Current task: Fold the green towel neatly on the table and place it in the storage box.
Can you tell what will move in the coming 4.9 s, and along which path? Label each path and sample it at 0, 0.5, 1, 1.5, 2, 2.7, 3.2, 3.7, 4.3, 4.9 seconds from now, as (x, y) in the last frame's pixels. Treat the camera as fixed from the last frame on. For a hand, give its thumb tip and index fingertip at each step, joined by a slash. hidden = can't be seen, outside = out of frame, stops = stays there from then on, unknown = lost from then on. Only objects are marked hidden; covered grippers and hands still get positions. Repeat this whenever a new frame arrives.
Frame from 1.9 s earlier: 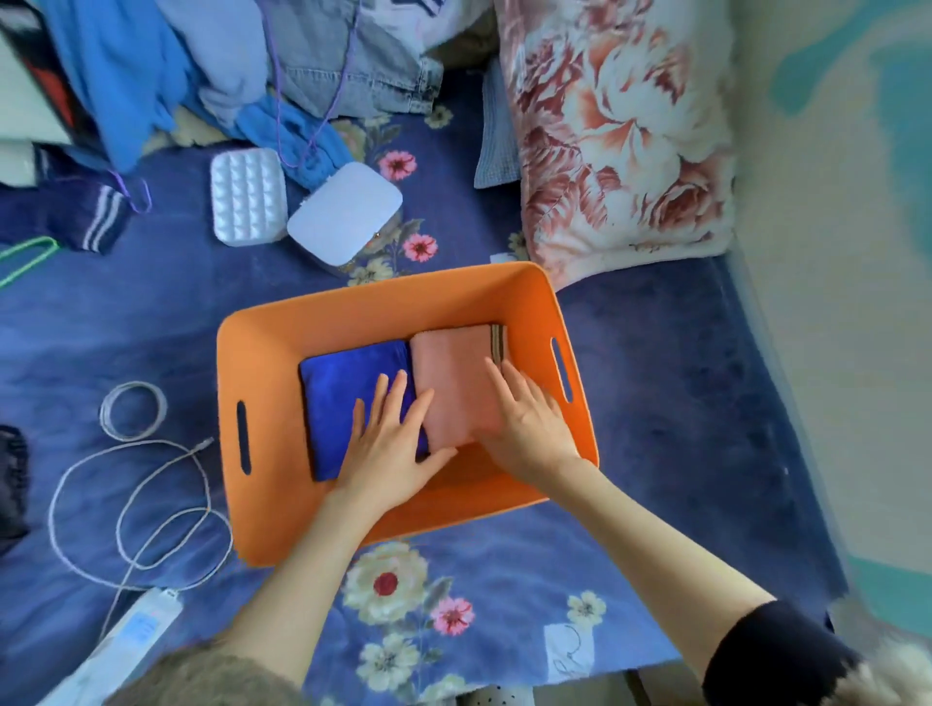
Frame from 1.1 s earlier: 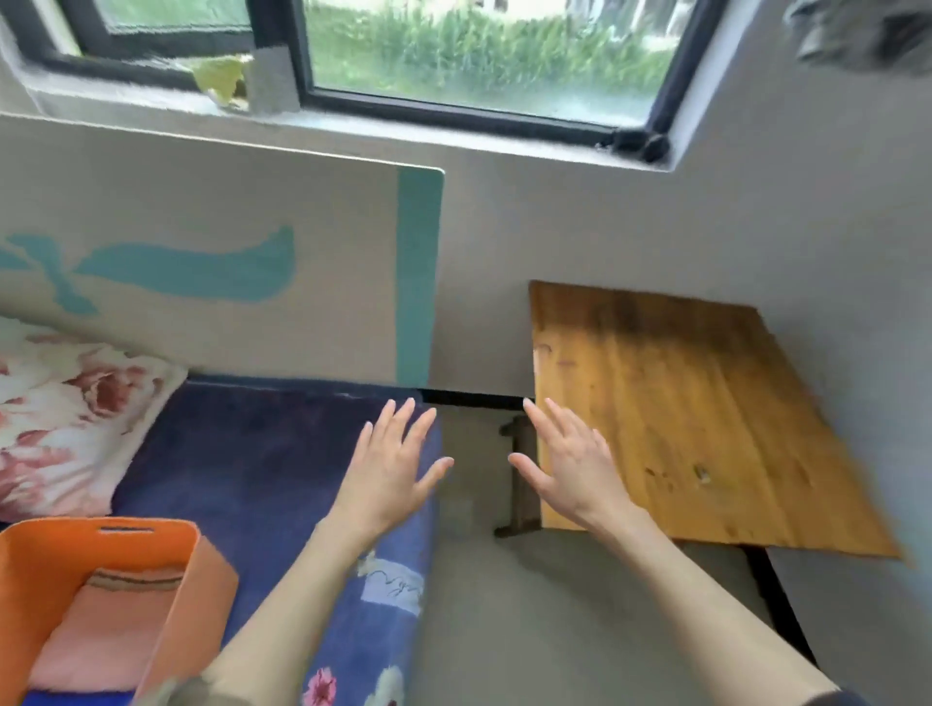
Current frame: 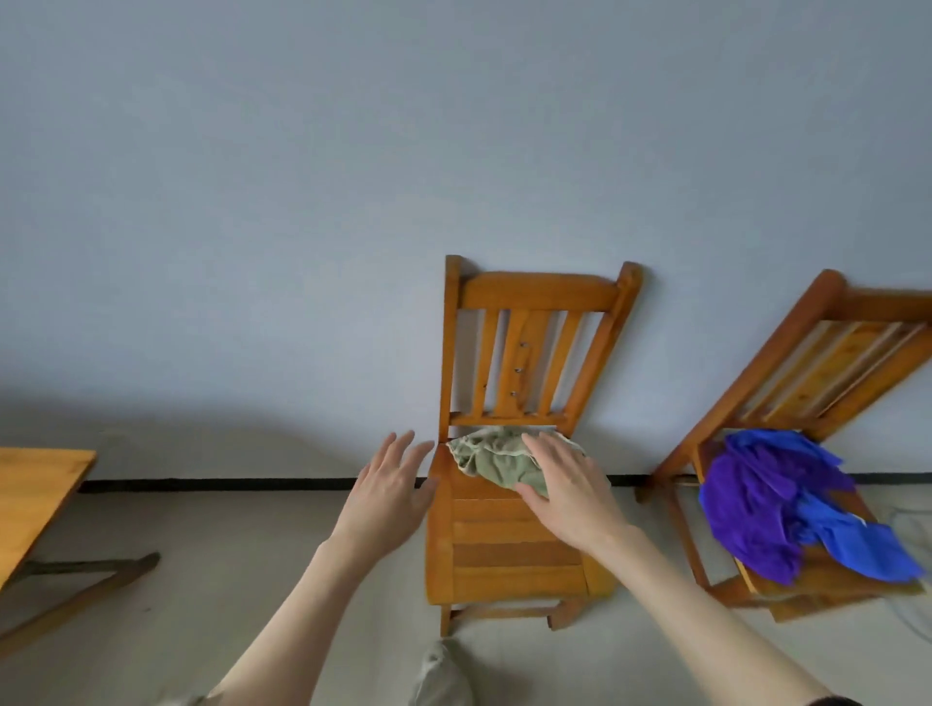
green striped towel: (505, 456) (505, 456) (505, 456) (523, 446) (528, 402) (418, 397) outside outside outside outside
left hand: (437, 470)/(430, 431) (502, 430)/(508, 419) (478, 473)/(471, 455) (490, 449)/(490, 448) (520, 372)/(523, 374) (261, 299)/(270, 299) outside unknown
right hand: (514, 477)/(524, 426) (560, 429)/(559, 405) (541, 465)/(537, 449) (527, 446)/(521, 428) (536, 382)/(546, 388) (403, 341)/(426, 353) (118, 393)/(102, 392) outside outside outside

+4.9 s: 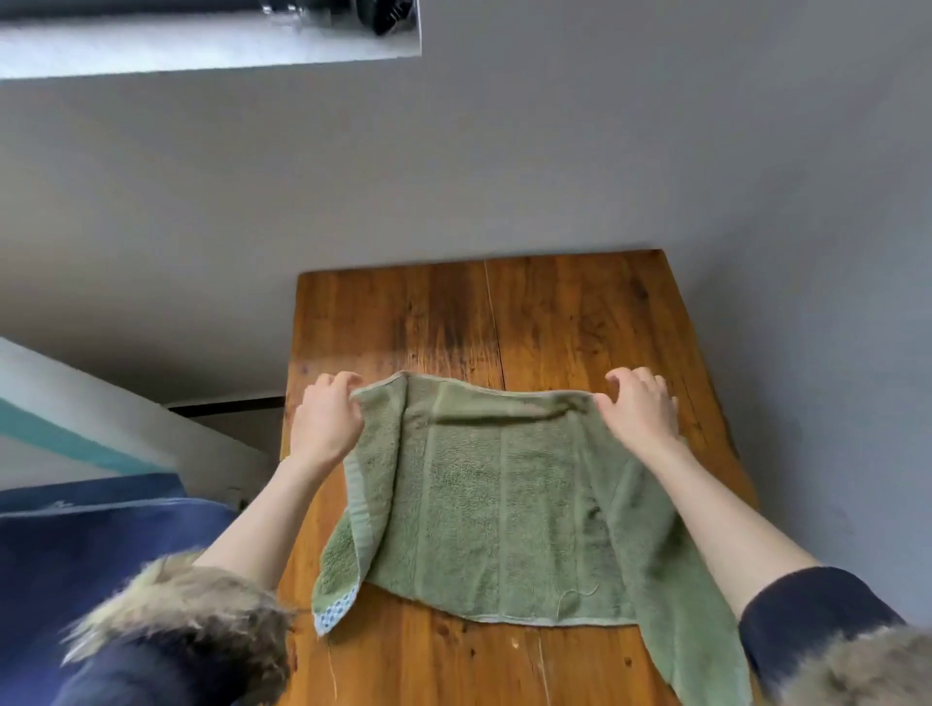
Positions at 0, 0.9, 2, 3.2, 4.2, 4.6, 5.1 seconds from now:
green striped towel: (517, 509) (489, 496) (477, 475) (500, 491) (511, 485) (497, 485) (497, 488)
left hand: (348, 395)/(355, 381) (263, 462)/(261, 453) (379, 545)/(358, 477) (557, 515)/(567, 438) (570, 474)/(564, 456) (615, 471)/(611, 486) (570, 447)/(573, 446)
right hand: (598, 389)/(610, 372) (462, 524)/(471, 455) (437, 512)/(450, 439) (662, 480)/(663, 437) (656, 444)/(648, 435) (623, 446)/(630, 447) (603, 405)/(607, 414)

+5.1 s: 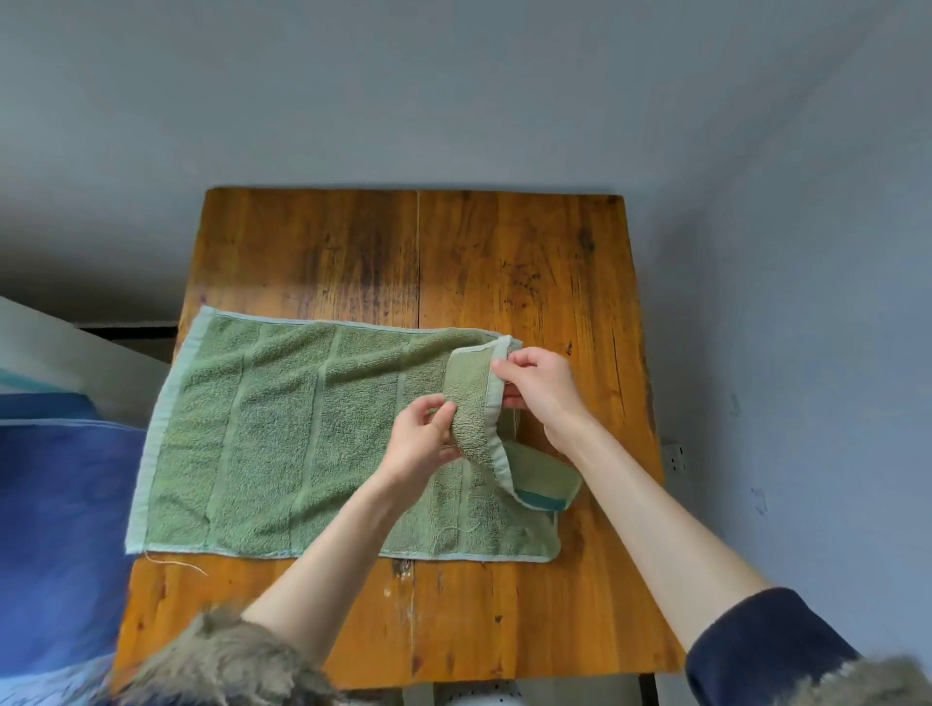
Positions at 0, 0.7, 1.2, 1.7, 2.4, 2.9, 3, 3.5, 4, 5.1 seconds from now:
green striped towel: (357, 441) (287, 442) (327, 454) (369, 493) (369, 501) (373, 502) (369, 503) (348, 496) (380, 476) (328, 443)
left hand: (453, 404)/(460, 403) (228, 452)/(222, 433) (280, 446)/(288, 412) (340, 485)/(331, 472) (269, 478)/(263, 486) (283, 481)/(276, 475) (279, 476)/(269, 481) (193, 375)/(202, 376) (246, 359)/(247, 363) (184, 315)/(179, 327)
right hand: (493, 362)/(493, 372) (331, 388)/(337, 373) (395, 456)/(408, 433) (438, 479)/(449, 448) (476, 404)/(474, 409) (462, 405)/(459, 402) (465, 405)/(461, 406) (483, 330)/(472, 342) (455, 323)/(459, 324) (494, 313)/(491, 321)

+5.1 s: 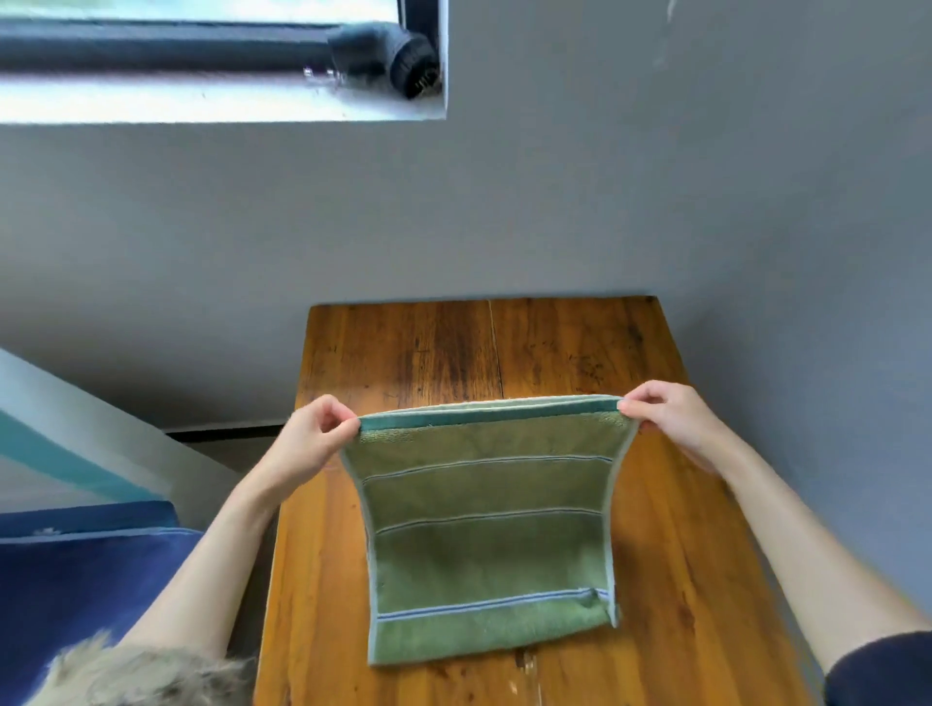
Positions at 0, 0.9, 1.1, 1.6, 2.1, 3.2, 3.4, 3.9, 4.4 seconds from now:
green striped towel: (491, 524) (497, 434) (491, 456) (491, 415) (493, 413) (490, 562) stops
left hand: (358, 417)/(355, 427) (217, 288)/(212, 293) (214, 285)/(226, 266) (268, 320)/(286, 323) (316, 293)/(331, 297) outside outside (380, 688)/(380, 692) (498, 490)/(500, 451)
right hand: (615, 401)/(615, 408) (780, 249)/(788, 235) (764, 262)/(727, 248) (717, 305)/(697, 307) (682, 269)/(663, 272) (619, 683)/(605, 686) (623, 696)/(607, 701) (599, 660)/(607, 681) (585, 434)/(586, 454)

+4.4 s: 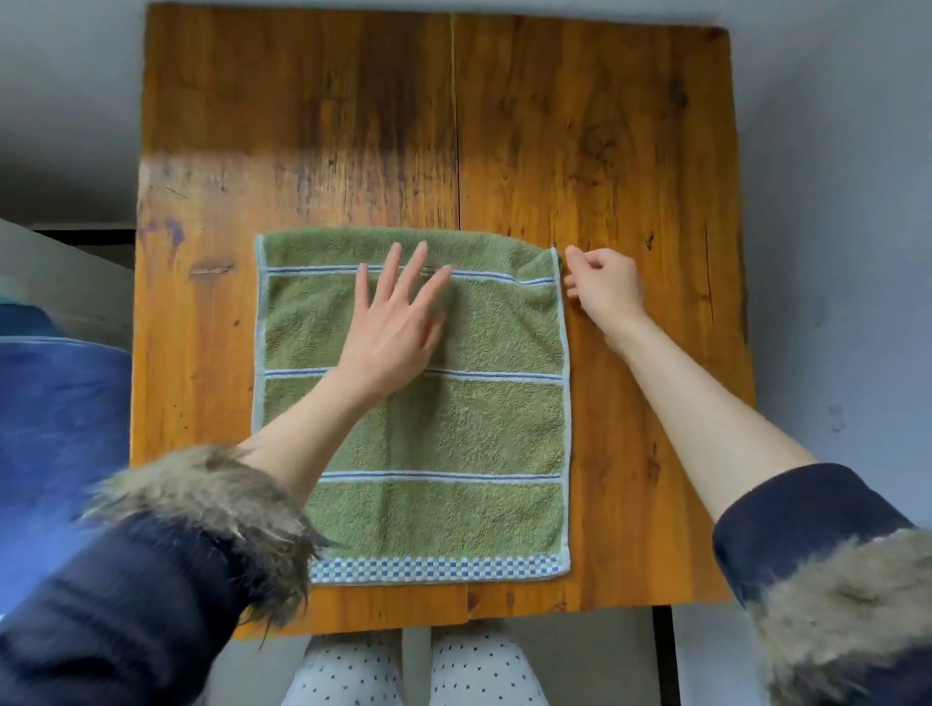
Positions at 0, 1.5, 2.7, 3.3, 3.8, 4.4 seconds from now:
green striped towel: (415, 408) (415, 408) (416, 434) (417, 577) (424, 591) (431, 598)
left hand: (437, 315)/(443, 263) (387, 388)/(375, 336) (262, 563)/(240, 565) (195, 661)/(208, 645) (196, 692)/(204, 671) (177, 579)/(209, 549)
right hand: (570, 244)/(566, 275) (506, 354)/(515, 299) (536, 574)/(550, 588) (622, 652)/(617, 612) (647, 670)/(628, 667) (657, 557)/(646, 557)

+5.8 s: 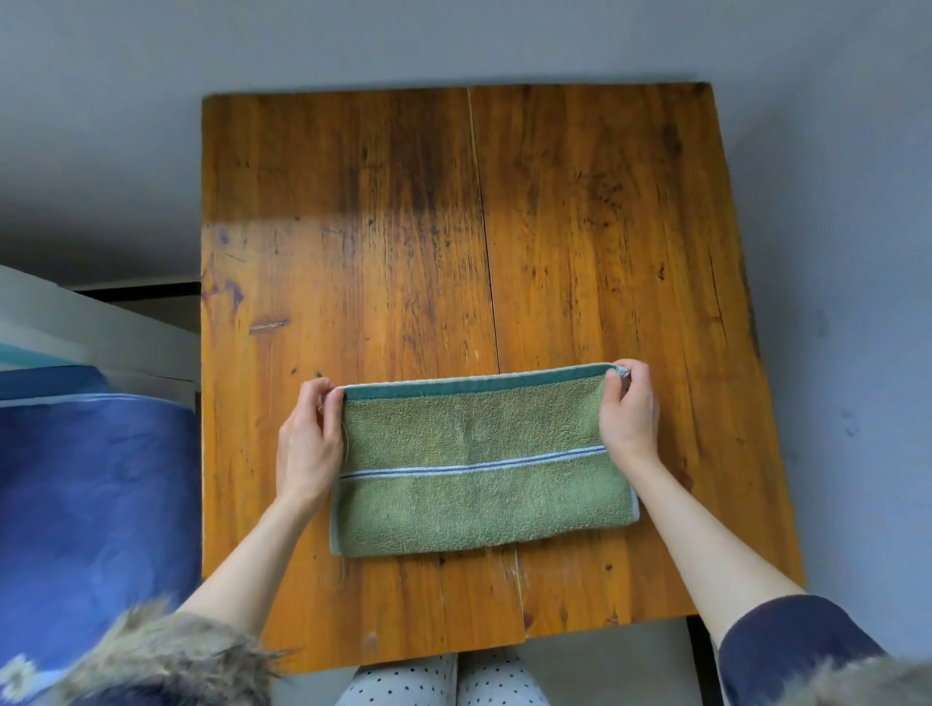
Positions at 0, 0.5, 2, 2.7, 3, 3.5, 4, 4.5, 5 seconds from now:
green striped towel: (481, 463) (482, 459) (482, 467) (560, 464) (559, 452) (567, 456) (558, 454) stops
left hand: (336, 390)/(334, 389) (465, 442)/(463, 396) (352, 478)/(354, 463) (557, 450)/(558, 417) (592, 433)/(585, 403) (572, 442)/(590, 410) (547, 459)/(548, 409) (554, 457)/(547, 409) (551, 423)/(545, 378)
right hand: (614, 371)/(610, 366) (500, 425)/(503, 381) (474, 463)/(485, 410) (639, 517)/(623, 500) (639, 504)/(619, 492) (636, 467)/(619, 459) (618, 419)/(617, 420) (617, 471)/(630, 440) (577, 415)/(584, 368)

